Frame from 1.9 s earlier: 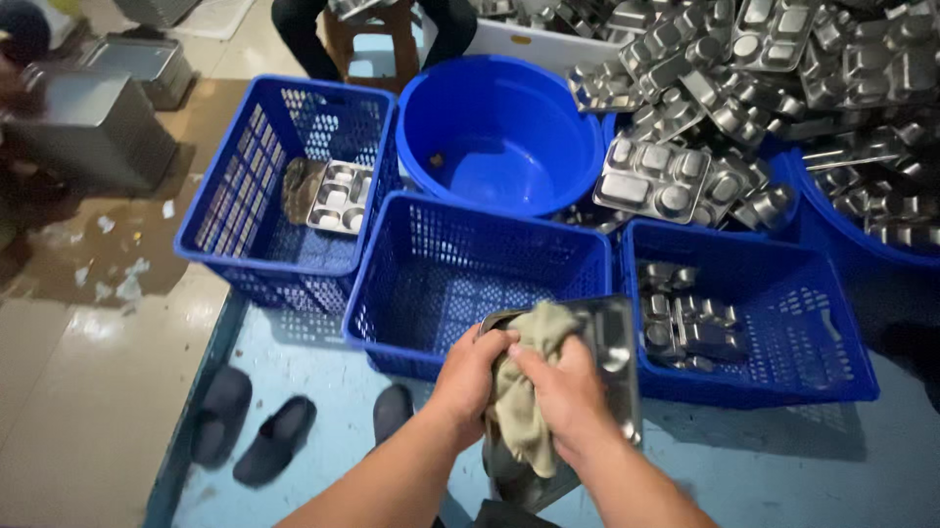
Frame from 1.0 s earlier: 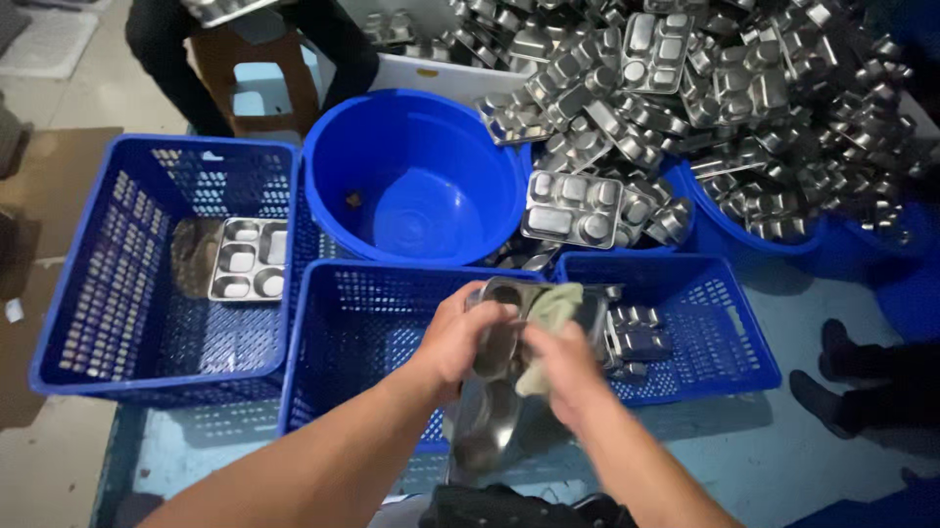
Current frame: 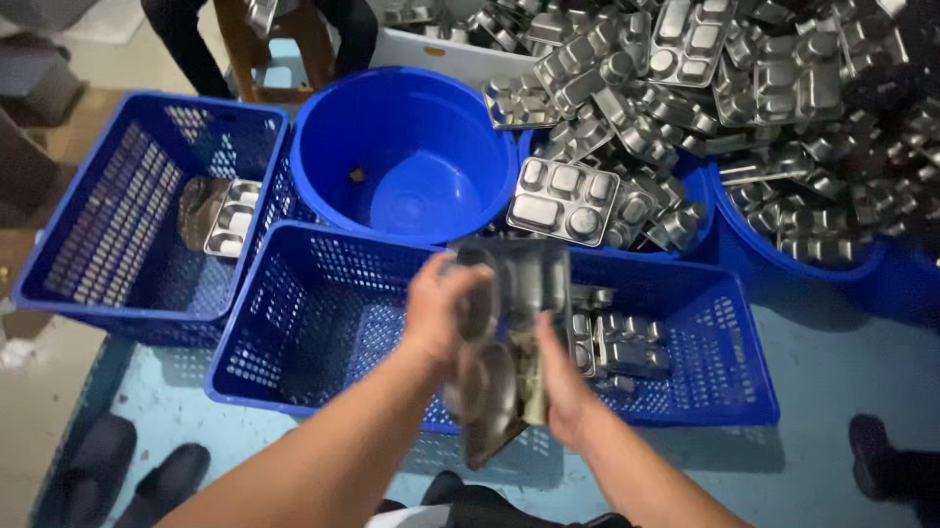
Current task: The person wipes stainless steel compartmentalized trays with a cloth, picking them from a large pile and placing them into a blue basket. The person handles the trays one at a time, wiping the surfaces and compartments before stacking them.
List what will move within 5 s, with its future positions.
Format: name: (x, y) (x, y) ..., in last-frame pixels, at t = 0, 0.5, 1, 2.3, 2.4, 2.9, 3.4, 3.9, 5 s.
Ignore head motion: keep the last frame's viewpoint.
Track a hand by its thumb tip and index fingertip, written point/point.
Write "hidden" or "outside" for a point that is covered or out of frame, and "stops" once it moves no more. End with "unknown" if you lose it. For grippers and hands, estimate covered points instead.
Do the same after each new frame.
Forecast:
pale green cloth: (532, 381) (455, 391) (491, 359) (454, 327) (426, 360) (480, 358) (541, 391) (509, 343) (551, 311)
steel compartment tray: (507, 340) (479, 331) (471, 336) (410, 275) (443, 289) (430, 305) (454, 333) (472, 310) (423, 307)
left hand: (480, 275)/(471, 255) (451, 273)/(448, 262) (460, 276)/(467, 281) (397, 264)/(429, 264) (411, 291)/(445, 308) (396, 283)/(436, 290) (417, 318)/(446, 317) (468, 293)/(485, 302) (412, 292)/(444, 293)
right hand: (548, 318)/(498, 337) (408, 434)/(406, 393) (461, 310)/(445, 298) (469, 420)/(453, 365) (443, 450)/(435, 354) (472, 437)/(482, 344) (541, 362)/(523, 383) (521, 316)/(484, 306) (560, 237)/(562, 250)

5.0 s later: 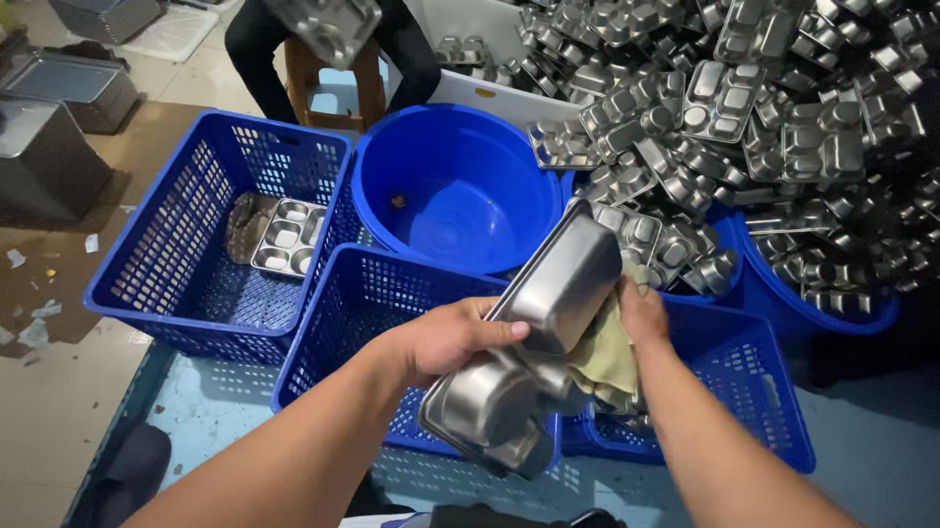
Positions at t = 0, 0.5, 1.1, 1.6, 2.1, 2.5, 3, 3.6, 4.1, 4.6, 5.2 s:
pale green cloth: (609, 345) (580, 330) (541, 289) (518, 305) (475, 477) (592, 485) outside (586, 523) (642, 419) (516, 438) (278, 466)
steel compartment tray: (532, 340) (508, 293) (454, 254) (448, 279) (439, 391) outside outside outside outside (458, 472) (333, 351)
left hand: (527, 327)/(546, 328) (436, 245)/(469, 254) (367, 211)/(411, 223) (406, 284)/(441, 294) (473, 380)/(416, 361) (527, 512)/(492, 449) outside/(539, 502) outside/(563, 496) outside/(534, 483) (394, 446)/(414, 398) (244, 318)/(257, 295)
right hand: (623, 273)/(620, 286) (604, 280)/(605, 291) (544, 277)/(515, 280) (522, 327)/(500, 311) (494, 471)/(488, 441) (615, 481)/(624, 430) outside outside/(574, 496) (601, 420)/(601, 399) (507, 429)/(502, 431) (274, 395)/(260, 398)

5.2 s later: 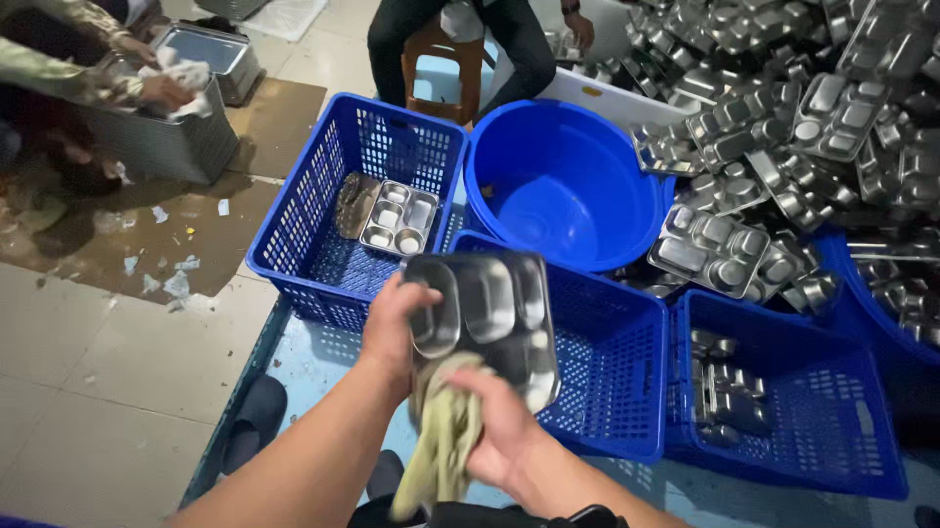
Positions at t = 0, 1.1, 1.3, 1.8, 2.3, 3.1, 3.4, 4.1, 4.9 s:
pale green cloth: (444, 433) (510, 384) (508, 391) (520, 407) (515, 433) (457, 306) (452, 337) (426, 288) (499, 334)
steel compartment tray: (482, 334) (448, 315) (448, 326) (456, 348) (449, 365) (395, 258) (411, 239) stops
left hand: (431, 296)/(434, 275) (422, 257)/(412, 262) (419, 268)/(407, 276) (393, 315)/(402, 326) (355, 354)/(395, 376) (313, 260)/(315, 271) (353, 261)/(346, 280) (424, 241)/(439, 255) (473, 306)/(471, 305)
right hand: (444, 369)/(422, 369) (511, 344)/(504, 349) (512, 354)/(502, 358) (520, 374)/(507, 368) (512, 401)/(500, 398) (458, 289)/(451, 293) (457, 312)/(451, 319) (424, 277)/(418, 275) (565, 311)/(558, 310)

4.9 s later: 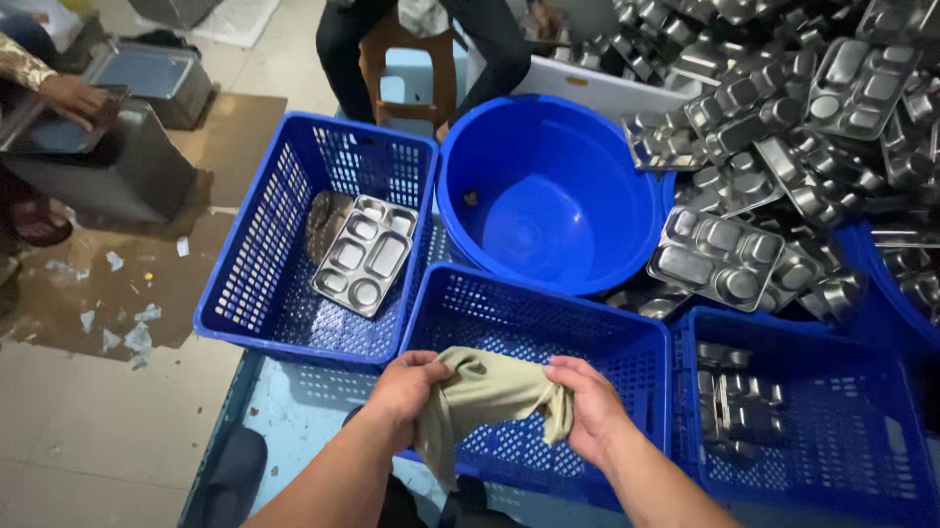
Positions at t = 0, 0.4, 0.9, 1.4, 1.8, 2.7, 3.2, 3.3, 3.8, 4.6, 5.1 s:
pale green cloth: (482, 393) (490, 404) (551, 413) outside outside outside outside outside outside outside (802, 518)
left hand: (448, 365)/(447, 359) (477, 387)/(474, 359) (432, 404)/(433, 397) outside outside outside outside outside outside outside (826, 506)/(797, 505)
right hand: (554, 359)/(547, 354) (546, 380)/(537, 361) (654, 403)/(651, 394) outside outside outside outside outside outside outside/(836, 523) (881, 516)/(861, 497)

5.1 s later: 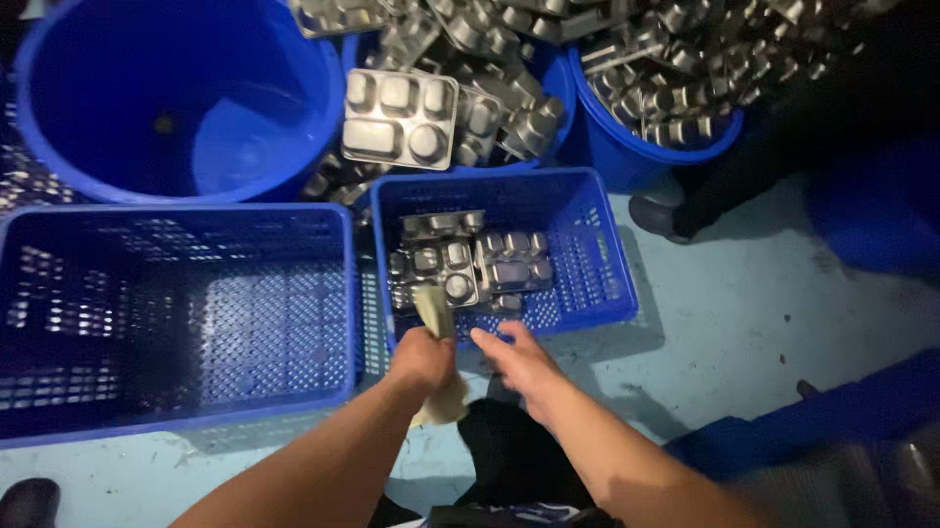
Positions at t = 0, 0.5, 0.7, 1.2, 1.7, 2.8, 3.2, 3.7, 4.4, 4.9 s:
pale green cloth: (438, 359) (573, 304) (609, 260) (648, 147) (639, 97) (630, 118) (624, 175) (684, 143) (552, 298) (426, 447)
steel compartment tray: (532, 123) (532, 123) (532, 123) (532, 123) (504, 78) (543, 159) (589, 164) (622, 234) (441, 348) outside
left hand: (453, 341)/(441, 350) (570, 310)/(553, 283) (534, 266)/(513, 265) (537, 153)/(533, 159) (534, 126)/(524, 117) (524, 219)/(536, 209) (576, 231)/(589, 225) (624, 301)/(643, 295) (539, 466)/(484, 482) outside
right hand: (479, 333)/(489, 322) (601, 279)/(562, 276) (646, 238)/(602, 236) (668, 109)/(628, 134) (660, 63)/(632, 92) (621, 73)/(604, 88) (632, 250)/(616, 199) (678, 176)/(665, 147) (509, 332)/(492, 328) (359, 435)/(383, 411)

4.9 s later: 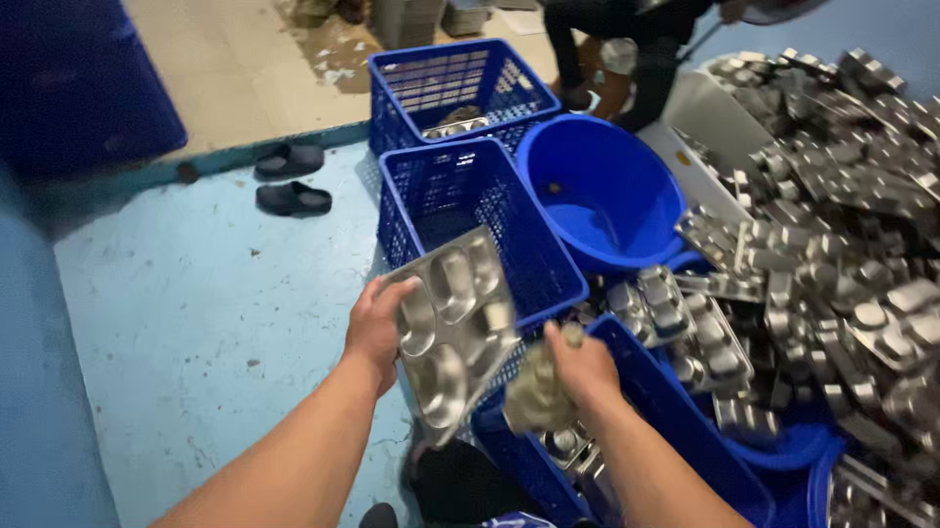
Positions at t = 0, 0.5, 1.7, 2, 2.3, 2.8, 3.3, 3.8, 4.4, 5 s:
pale green cloth: (539, 389) (430, 169) (446, 122) (395, 100) (448, 104) (403, 138) (419, 123) (417, 102) (425, 107) (368, 169)
steel compartment tray: (448, 330) (435, 244) (440, 140) (435, 146) (421, 135) (409, 162) (487, 139) stops
left hand: (411, 288)/(413, 283) (397, 137)/(408, 156) outside/(421, 11) (432, 27)/(428, 39) (418, 32)/(418, 49) (406, 88)/(399, 101) (417, 83)/(395, 81) (429, 98)/(413, 116) (434, 81)/(442, 112) (361, 150)/(377, 155)
right hand: (544, 331)/(545, 351) (426, 160)/(428, 161) (447, 97)/(451, 118) (400, 91)/(399, 88) (468, 102)/(469, 105) (422, 131)/(414, 135) (436, 117)/(434, 126) (428, 98)/(432, 103) (465, 105)/(441, 102) (379, 150)/(376, 153)

